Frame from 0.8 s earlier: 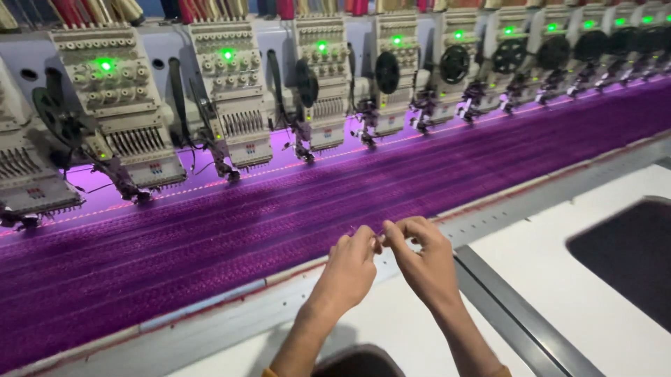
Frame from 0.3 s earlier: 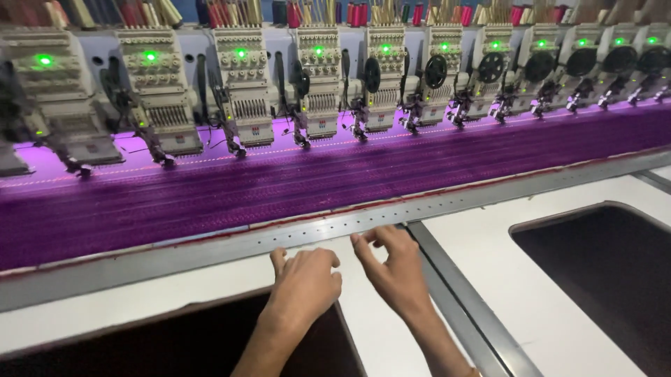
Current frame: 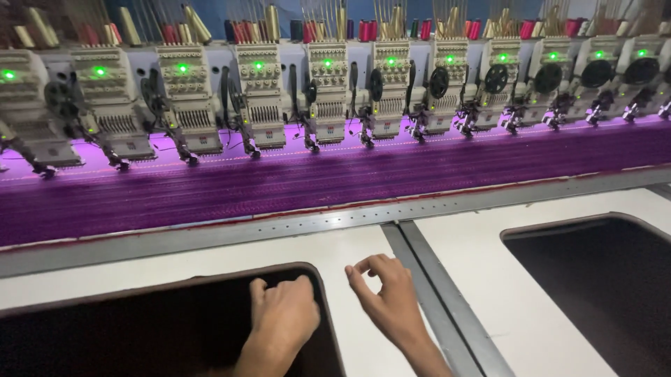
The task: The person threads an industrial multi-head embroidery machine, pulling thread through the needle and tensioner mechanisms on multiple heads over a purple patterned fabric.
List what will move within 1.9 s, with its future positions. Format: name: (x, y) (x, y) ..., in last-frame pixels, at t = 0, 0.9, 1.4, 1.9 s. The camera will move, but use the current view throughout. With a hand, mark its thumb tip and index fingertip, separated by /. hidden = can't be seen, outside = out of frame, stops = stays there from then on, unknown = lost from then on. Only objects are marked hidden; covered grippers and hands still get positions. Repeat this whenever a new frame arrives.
left hand: (301, 307)/(307, 301) (589, 297)/(569, 272) (605, 228)/(587, 214) (539, 191)/(530, 183)
right hand: (349, 271)/(356, 283) (612, 302)/(612, 285) (620, 230)/(621, 216) (550, 187)/(548, 179)

